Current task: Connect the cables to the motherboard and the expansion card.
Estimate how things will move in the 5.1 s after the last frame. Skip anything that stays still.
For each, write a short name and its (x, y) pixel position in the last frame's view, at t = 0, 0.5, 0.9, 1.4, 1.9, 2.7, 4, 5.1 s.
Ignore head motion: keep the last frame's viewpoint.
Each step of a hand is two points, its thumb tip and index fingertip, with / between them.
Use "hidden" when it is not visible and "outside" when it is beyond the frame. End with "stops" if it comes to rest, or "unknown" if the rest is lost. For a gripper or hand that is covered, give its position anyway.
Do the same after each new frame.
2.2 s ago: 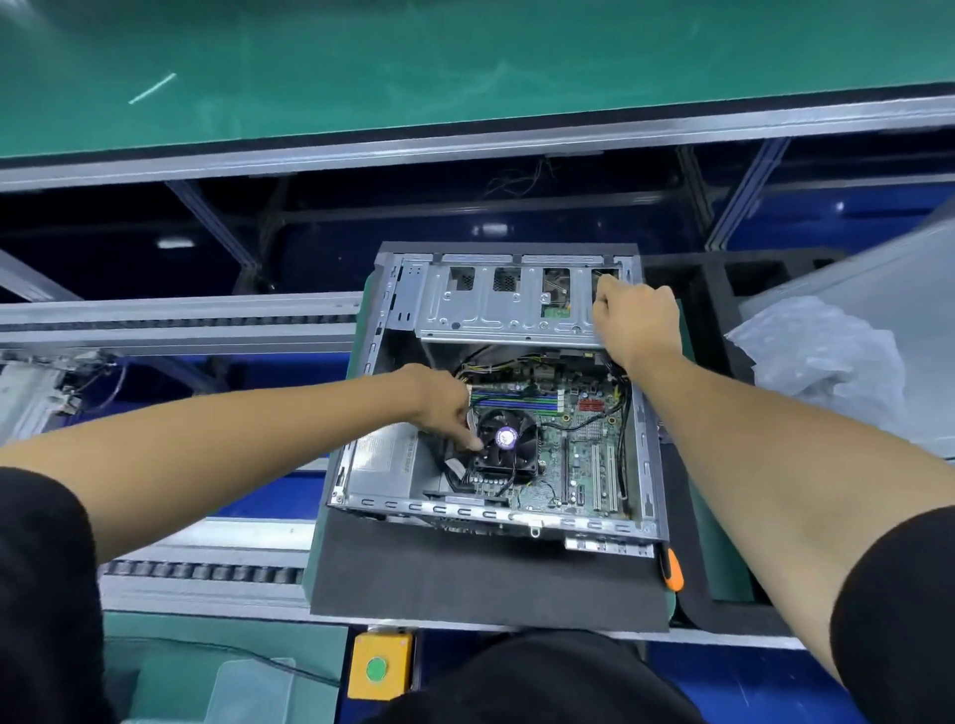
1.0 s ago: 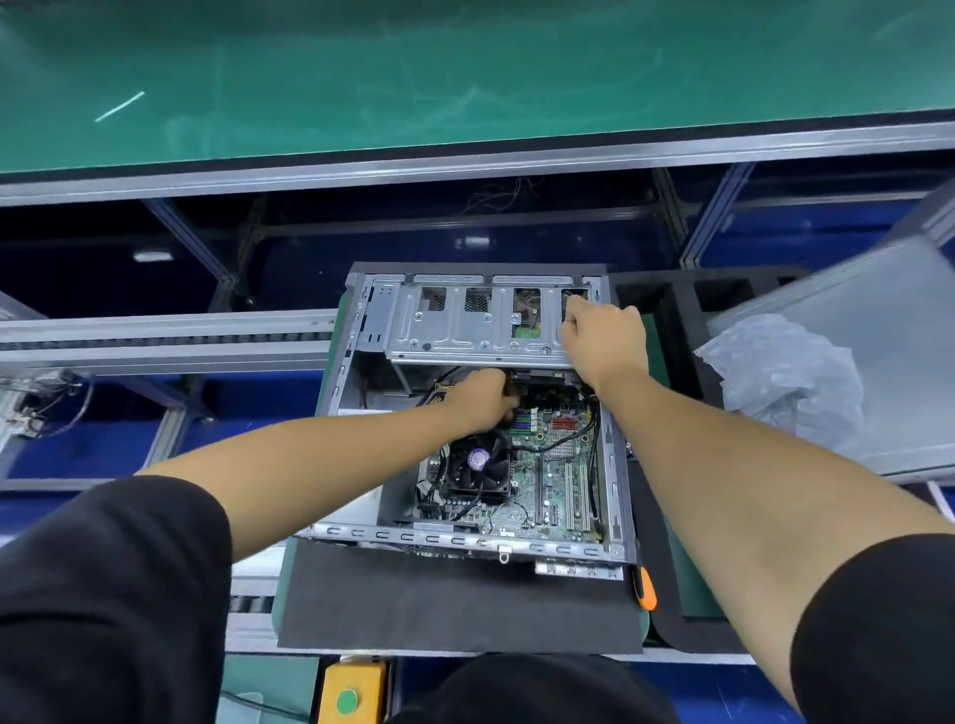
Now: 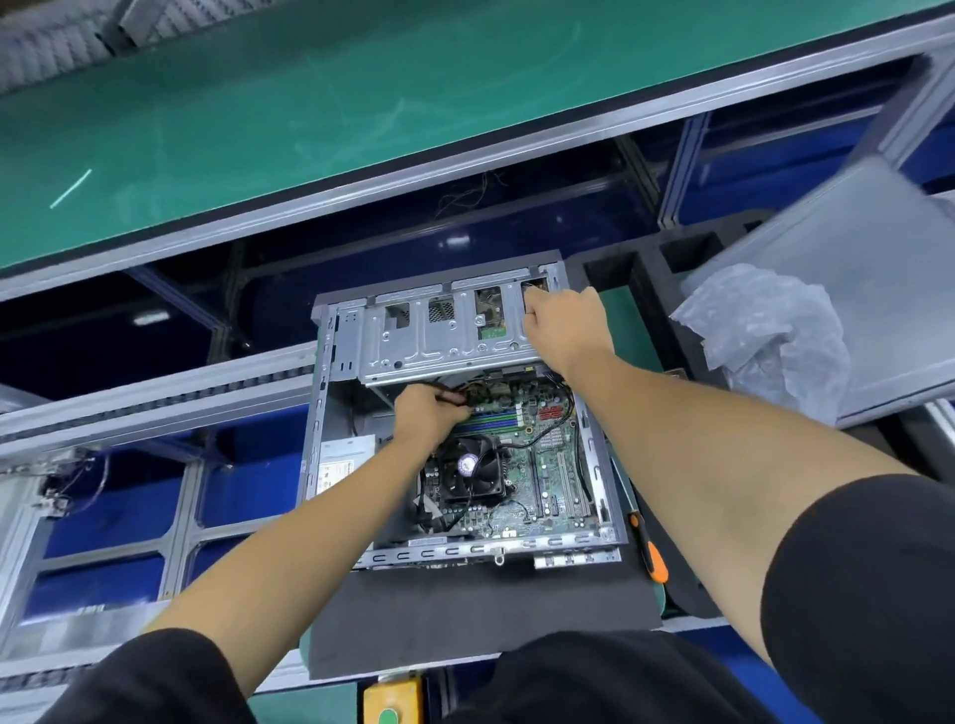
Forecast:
left hand: (465, 413)/(460, 408) (448, 400)/(438, 415) (472, 404)/(443, 417) (472, 408)/(456, 408) (466, 406)/(459, 410) (429, 412)/(441, 411) (449, 394)/(447, 401) (454, 391)/(447, 392)

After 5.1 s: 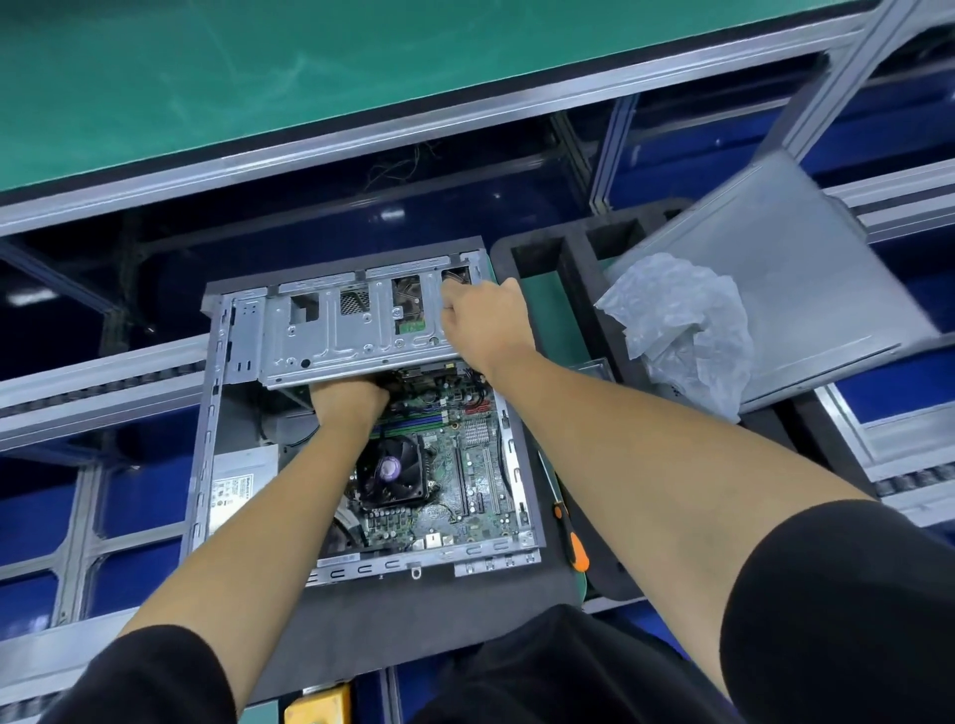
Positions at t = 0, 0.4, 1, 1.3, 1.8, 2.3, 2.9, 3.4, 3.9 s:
blue SATA cable: hidden hidden (595, 430) (595, 430) (599, 423) (597, 407) (589, 415) (594, 411) (619, 438)
clear plastic screw box: (592, 373) (592, 373) (592, 373) (592, 373) (592, 373) (592, 373) (594, 378) (582, 381) (577, 393)
black and yellow power cable bundle: (384, 384) (369, 382) (364, 397) stops
left hand: (375, 388)/(368, 389) (391, 384)/(361, 415) (542, 411)/(530, 378) (605, 439)/(598, 414) (601, 485)/(599, 473) (627, 453)/(619, 453) (622, 437)/(624, 449) (622, 440)/(628, 448) (629, 429)/(637, 435)
right hand: (462, 303)/(459, 310) (472, 305)/(465, 313) (663, 463)/(655, 461) (656, 468)/(652, 468) (662, 476)/(651, 474) (668, 480)/(657, 470) (627, 404)/(622, 370) (625, 412)/(622, 372) (625, 415)/(625, 378)

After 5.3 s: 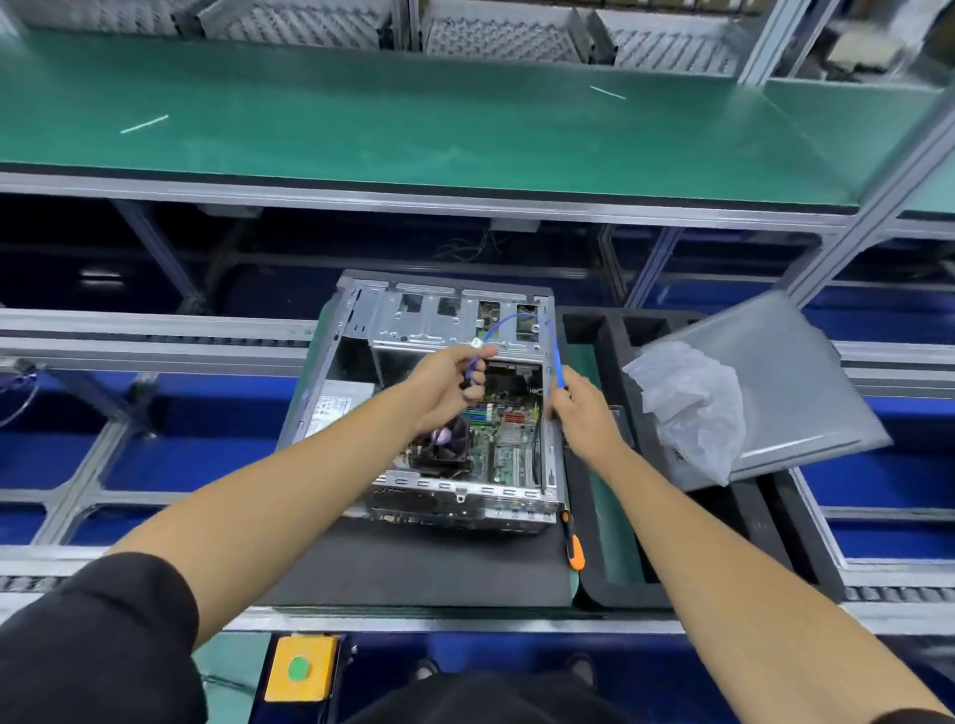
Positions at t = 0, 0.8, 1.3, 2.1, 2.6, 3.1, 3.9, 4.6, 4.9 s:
blue SATA cable: (519, 315) (428, 345) (425, 318) (428, 353) (439, 321) (437, 334) (438, 336) (444, 415) (471, 440)
left hand: (479, 363)/(497, 360) (455, 376)/(451, 372) (452, 382)/(454, 373) (452, 390)/(458, 388) (431, 381)/(407, 353) (433, 436)/(448, 422) (405, 341)/(398, 371) (445, 351)/(450, 359) (487, 382)/(489, 389)
right hand: (555, 399)/(553, 409) (495, 381)/(492, 377) (502, 372)/(490, 367) (508, 374)/(501, 368) (519, 371)/(511, 366) (523, 369)/(515, 362) (520, 359)/(499, 344) (480, 398)/(474, 402) (503, 409)/(492, 409)

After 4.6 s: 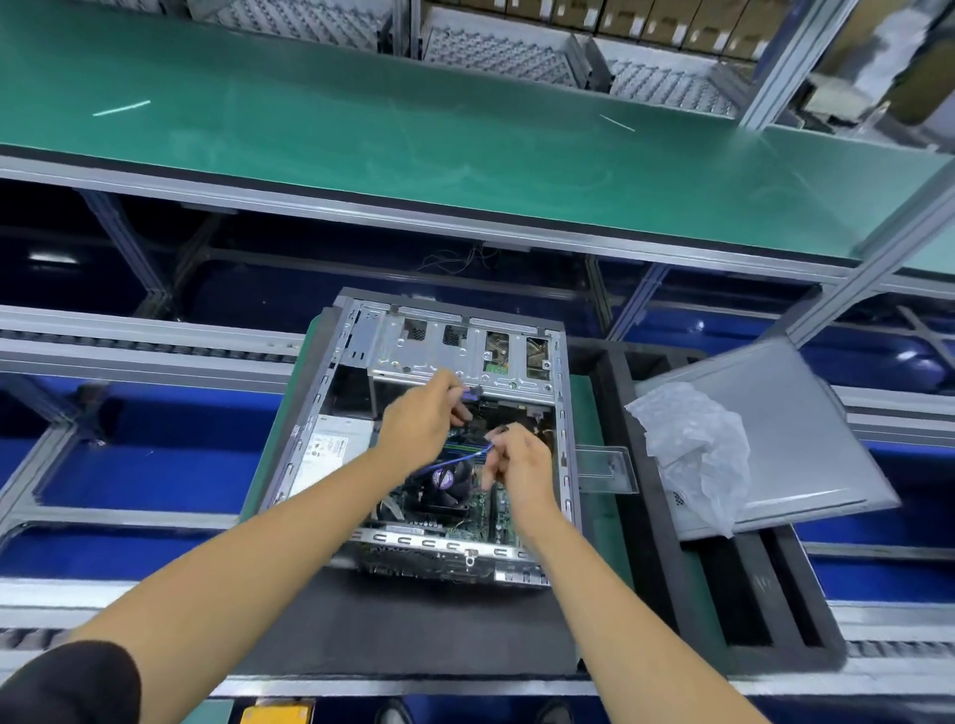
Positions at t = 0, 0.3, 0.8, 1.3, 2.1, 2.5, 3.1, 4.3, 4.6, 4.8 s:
blue SATA cable: (452, 460) (478, 487) (498, 493) (499, 482) (506, 477) (508, 475) (514, 460) (514, 460) (517, 435) (518, 434)
left hand: (455, 389)/(460, 397) (498, 424)/(500, 432) (513, 418)/(521, 431) (518, 418)/(524, 422) (518, 414)/(524, 422) (524, 411)/(522, 424) (513, 407)/(508, 443) (521, 461)/(518, 468) (516, 472)/(520, 466) (518, 467)/(523, 459)
right hand: (493, 445)/(486, 449) (514, 454)/(502, 454) (518, 456)/(507, 455) (520, 451)/(508, 452) (521, 452)/(513, 451) (521, 452)/(515, 452) (523, 455)/(518, 455) (538, 386)/(530, 389) (547, 389)/(528, 395) (548, 387)/(530, 394)

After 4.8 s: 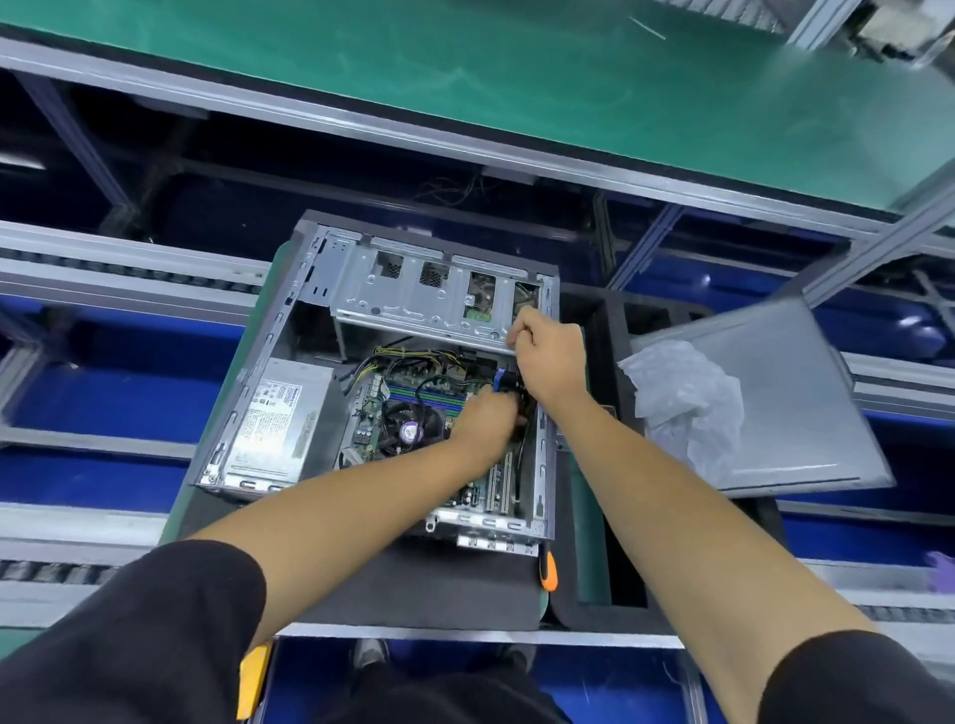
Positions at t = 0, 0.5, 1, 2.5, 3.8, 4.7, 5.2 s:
open desktop computer case: (395, 385) (396, 385) (390, 378) (398, 383) (389, 400) stops
blue SATA cable: (498, 388) (495, 389) (497, 385) (498, 379) (473, 377) (476, 390) (489, 390)
left hand: (495, 423)/(501, 415) (516, 420)/(503, 417) (516, 423)/(518, 418) (496, 405)/(497, 402) (526, 410)/(516, 401) (528, 465)/(514, 444) (525, 427)/(521, 425)
right hand: (533, 340)/(513, 347) (533, 341)/(511, 347) (536, 340)/(514, 345) (534, 339)/(514, 346) (514, 295)/(496, 300) stops

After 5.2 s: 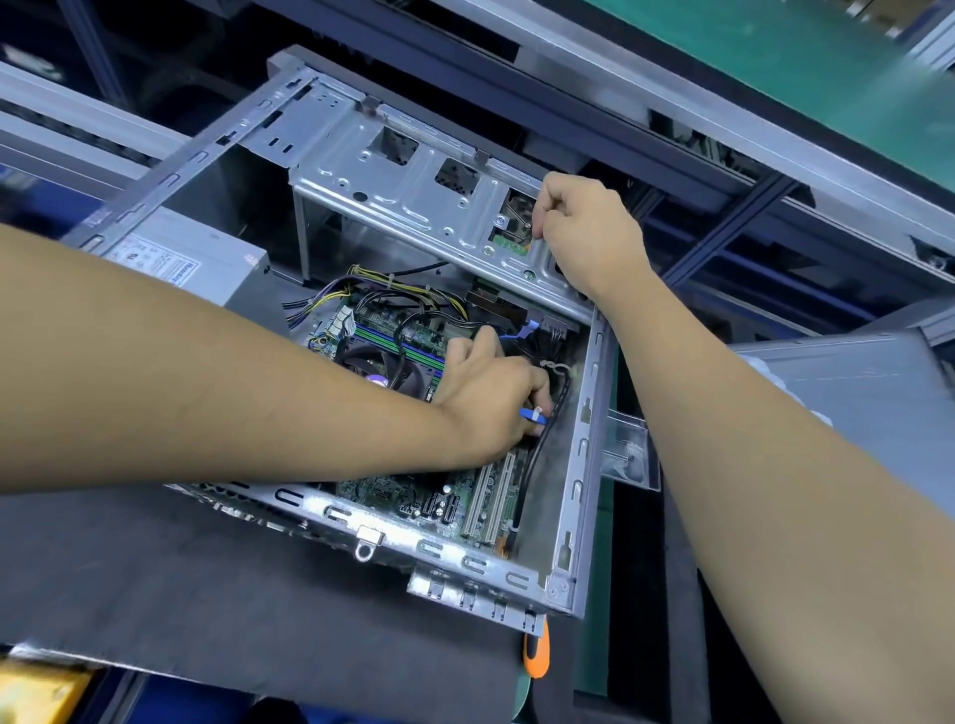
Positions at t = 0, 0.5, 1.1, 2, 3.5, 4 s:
blue SATA cable: (500, 358) (468, 363) (494, 346) (500, 336) stops
left hand: (541, 422)/(538, 417) (557, 411)/(558, 399) (509, 382)/(534, 386) (510, 378)/(527, 391) (538, 399)/(529, 385) (546, 401)/(525, 384)

